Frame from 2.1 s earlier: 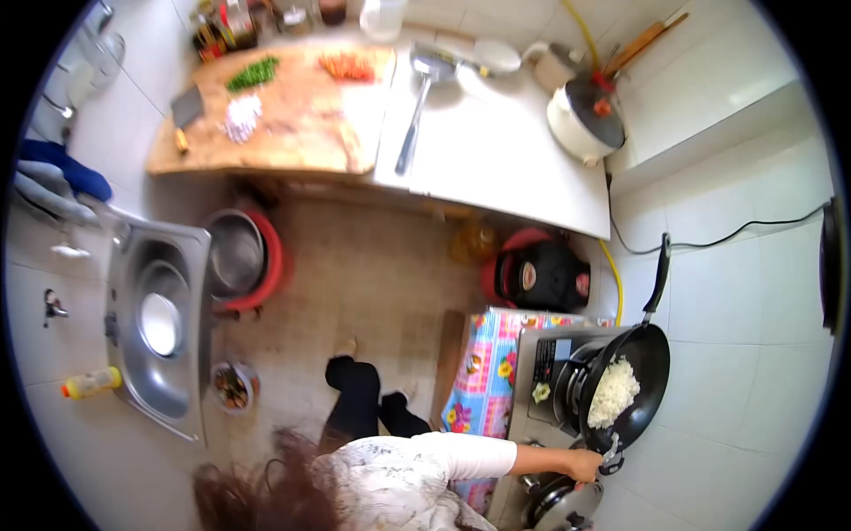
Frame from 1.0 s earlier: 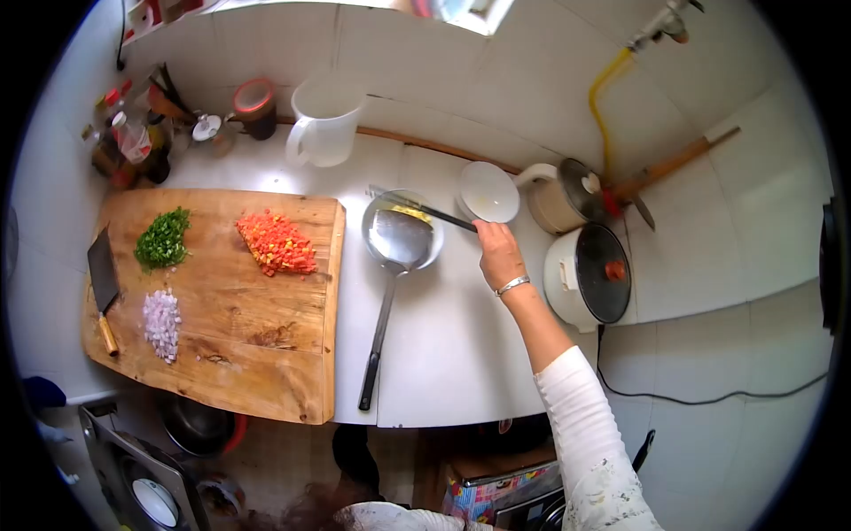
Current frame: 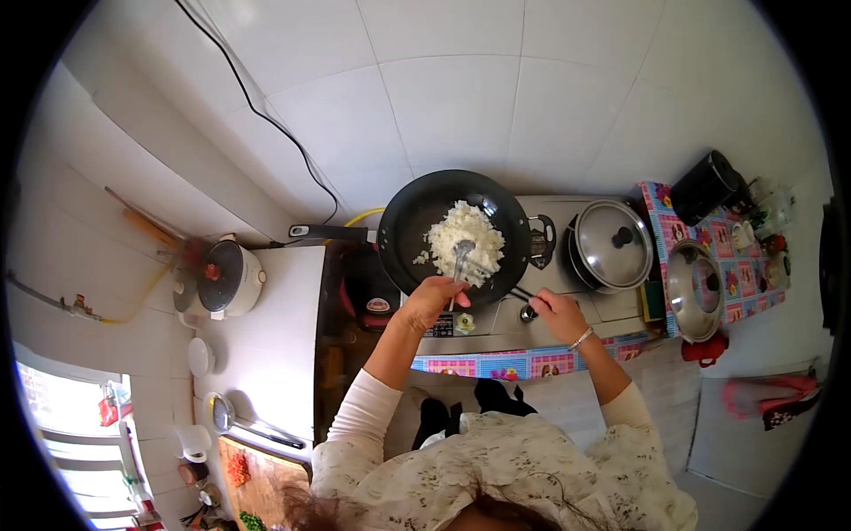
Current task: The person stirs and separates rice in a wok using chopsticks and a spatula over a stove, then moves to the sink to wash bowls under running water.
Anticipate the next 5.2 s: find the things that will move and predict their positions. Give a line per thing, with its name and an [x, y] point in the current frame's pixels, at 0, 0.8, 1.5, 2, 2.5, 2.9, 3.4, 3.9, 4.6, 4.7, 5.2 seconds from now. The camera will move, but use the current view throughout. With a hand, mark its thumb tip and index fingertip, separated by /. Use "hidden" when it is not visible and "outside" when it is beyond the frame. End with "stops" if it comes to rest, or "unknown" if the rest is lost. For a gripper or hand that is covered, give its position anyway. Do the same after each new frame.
pair of black chopsticks: [503, 281] [478, 243] [478, 252] [481, 258] [489, 247] [508, 262] [473, 263] [499, 231] [485, 217] [467, 232] [510, 221]
metal spoon: [459, 265] [431, 267] [435, 266] [417, 269] [406, 274] [406, 268] [413, 259] [398, 257] [394, 249] stops
left hand: [461, 284]/[468, 289] [427, 296]/[430, 305] [428, 290]/[430, 299] [393, 294]/[399, 272] [381, 300]/[382, 283] [382, 292]/[384, 277] [389, 281]/[391, 268] [374, 281]/[373, 267] [370, 277]/[369, 262] [370, 277]/[369, 260] [374, 285]/[373, 252]
right hand: [535, 300]/[540, 303] [517, 268]/[527, 273] [512, 280]/[523, 285] [527, 279]/[521, 269] [532, 268]/[517, 264] [522, 258]/[507, 261] [469, 266]/[470, 265] [505, 224]/[499, 226] [483, 216]/[479, 215] [470, 230]/[466, 229] [514, 219]/[510, 217]

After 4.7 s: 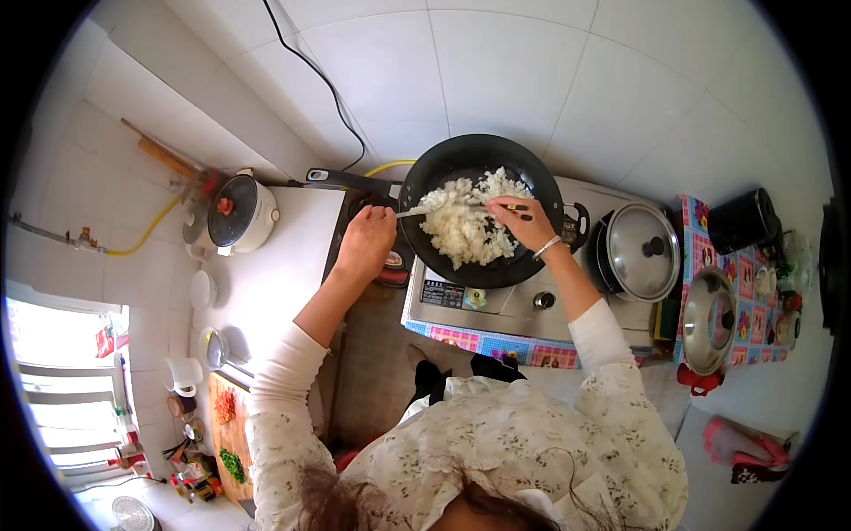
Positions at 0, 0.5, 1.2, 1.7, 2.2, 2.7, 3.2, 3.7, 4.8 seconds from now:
pair of black chopsticks: [497, 207] [546, 205] [538, 206] [534, 236] [483, 256] [489, 217] [542, 207] [518, 199] [506, 235]
metal spoon: [415, 210] [421, 210] [426, 207] [426, 206] [427, 207] [421, 207] [422, 207] [425, 206] [447, 215]
left hand: [385, 237]/[386, 219] [387, 246]/[392, 211] [394, 228]/[398, 213] [395, 229]/[400, 211] [396, 228]/[401, 211] [391, 231]/[395, 211] [393, 232]/[397, 208] [397, 230]/[401, 206] [414, 233]/[420, 213]
right hand: [502, 205]/[497, 203] [551, 205]/[546, 201] [540, 209]/[535, 203] [538, 240]/[532, 234] [496, 252]/[487, 246] [494, 219]/[489, 214] [539, 203]/[535, 196] [516, 203]/[512, 197] [548, 229]/[532, 230]

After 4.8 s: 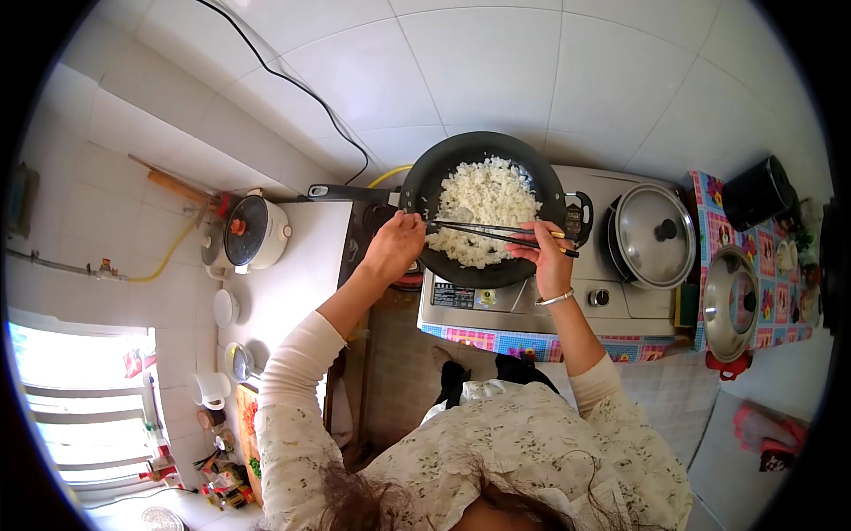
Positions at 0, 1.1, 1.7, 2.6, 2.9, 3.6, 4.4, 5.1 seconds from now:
pair of black chopsticks: [500, 234] [522, 242] [518, 241] [522, 238] [505, 248] [507, 234] [514, 249] [513, 256]
left hand: [410, 240]/[415, 219] [403, 247]/[411, 222] [402, 245]/[407, 220] [398, 242]/[409, 217] [397, 239]/[407, 216] [399, 235]/[411, 210] [397, 229]/[409, 207] [393, 236]/[403, 208]
right hand: [543, 224]/[526, 227] [538, 243]/[528, 238] [540, 240]/[529, 238] [535, 238]/[525, 236] [540, 240]/[526, 242] [548, 221]/[530, 226] [530, 244]/[518, 246] [523, 262]/[514, 258]

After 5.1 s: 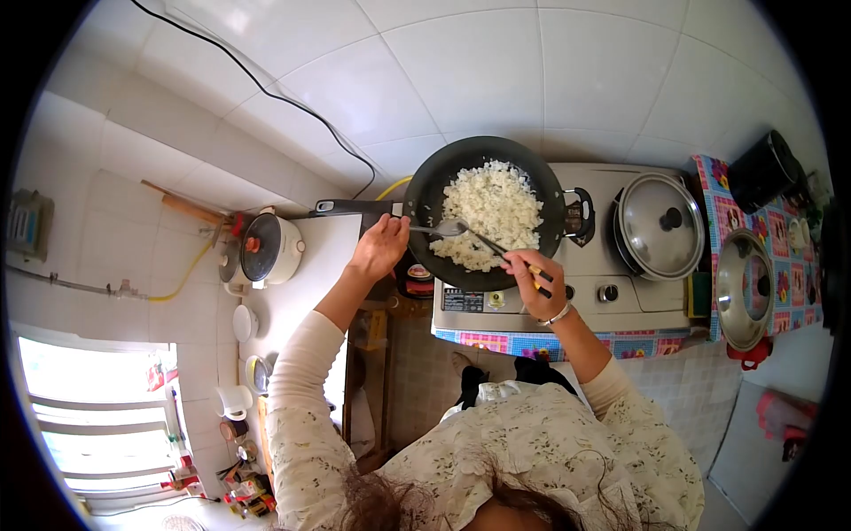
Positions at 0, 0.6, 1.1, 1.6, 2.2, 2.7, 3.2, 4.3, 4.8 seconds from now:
pair of black chopsticks: [508, 256] [509, 259] [522, 263] [521, 235] [510, 249] [535, 223] [532, 262] [524, 248] [529, 312]
metal spoon: [437, 230] [437, 233] [427, 228] [446, 246] [441, 230] [444, 253] outside hidden hidden
left hand: [395, 245]/[403, 218] [395, 247]/[403, 222] [395, 242]/[394, 237] [407, 256]/[409, 250] [432, 248]/[438, 253] [439, 283]/[445, 285] [369, 530]/[367, 525] [497, 484]/[487, 488] [513, 425]/[506, 421]
right hand: [517, 262]/[509, 258] [522, 262]/[513, 259] [534, 257]/[526, 258] [536, 218]/[527, 225] [553, 241]/[538, 244] [548, 223]/[541, 222] [445, 262]/[444, 256] [511, 250]/[515, 237] [517, 312]/[521, 302]

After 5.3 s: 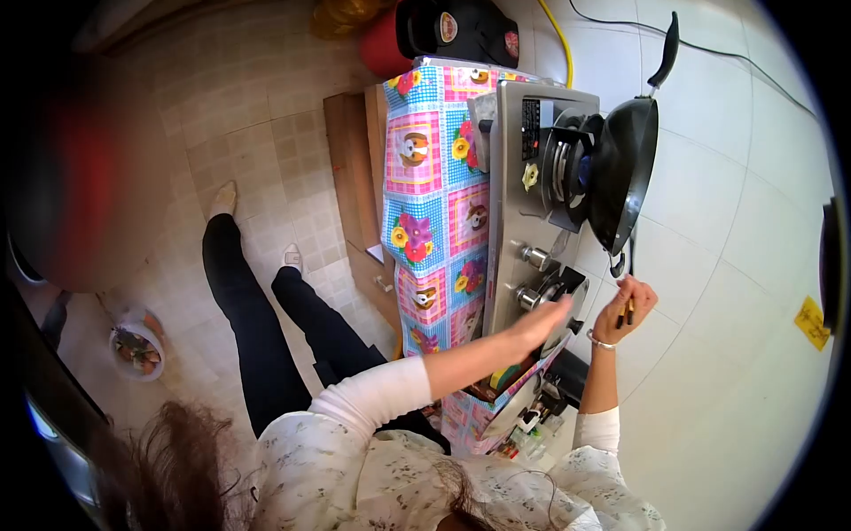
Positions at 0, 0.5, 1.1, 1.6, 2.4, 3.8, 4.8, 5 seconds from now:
pair of black chopsticks: [628, 281] [616, 291] [630, 281] [629, 276] [625, 277] [652, 260] [677, 204] [668, 247]
left hand: [570, 290]/[569, 307] [623, 269]/[625, 284] [631, 266]/[635, 277] [632, 265]/[637, 275] [627, 261]/[632, 275] [624, 129]/[608, 152] outside outside
right hand: [630, 281]/[628, 278] [615, 295]/[633, 290] [529, 259]/[547, 250] [530, 259]/[545, 250] [542, 274]/[562, 266] [655, 269]/[652, 264] [675, 210]/[674, 203] [671, 241]/[667, 234]

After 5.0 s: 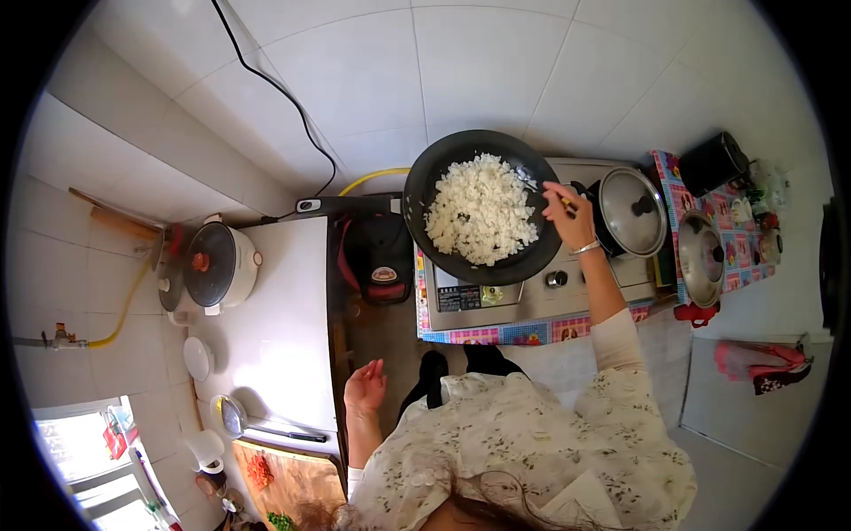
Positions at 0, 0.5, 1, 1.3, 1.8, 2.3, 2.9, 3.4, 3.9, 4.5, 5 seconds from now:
pair of black chopsticks: [553, 196] [542, 217] [495, 237] [565, 205] [496, 224] [510, 214] [511, 212] [546, 197] [569, 183] [499, 217] [520, 192]
right hand: [546, 197]/[540, 190] [547, 222]/[540, 215] [502, 229]/[492, 225] [566, 200]/[560, 197] [504, 222]/[495, 217] [512, 207]/[503, 206] [526, 200]/[515, 203] [536, 193]/[528, 190] [558, 174]/[549, 172] [500, 212]/[492, 215] [523, 187]/[517, 186]

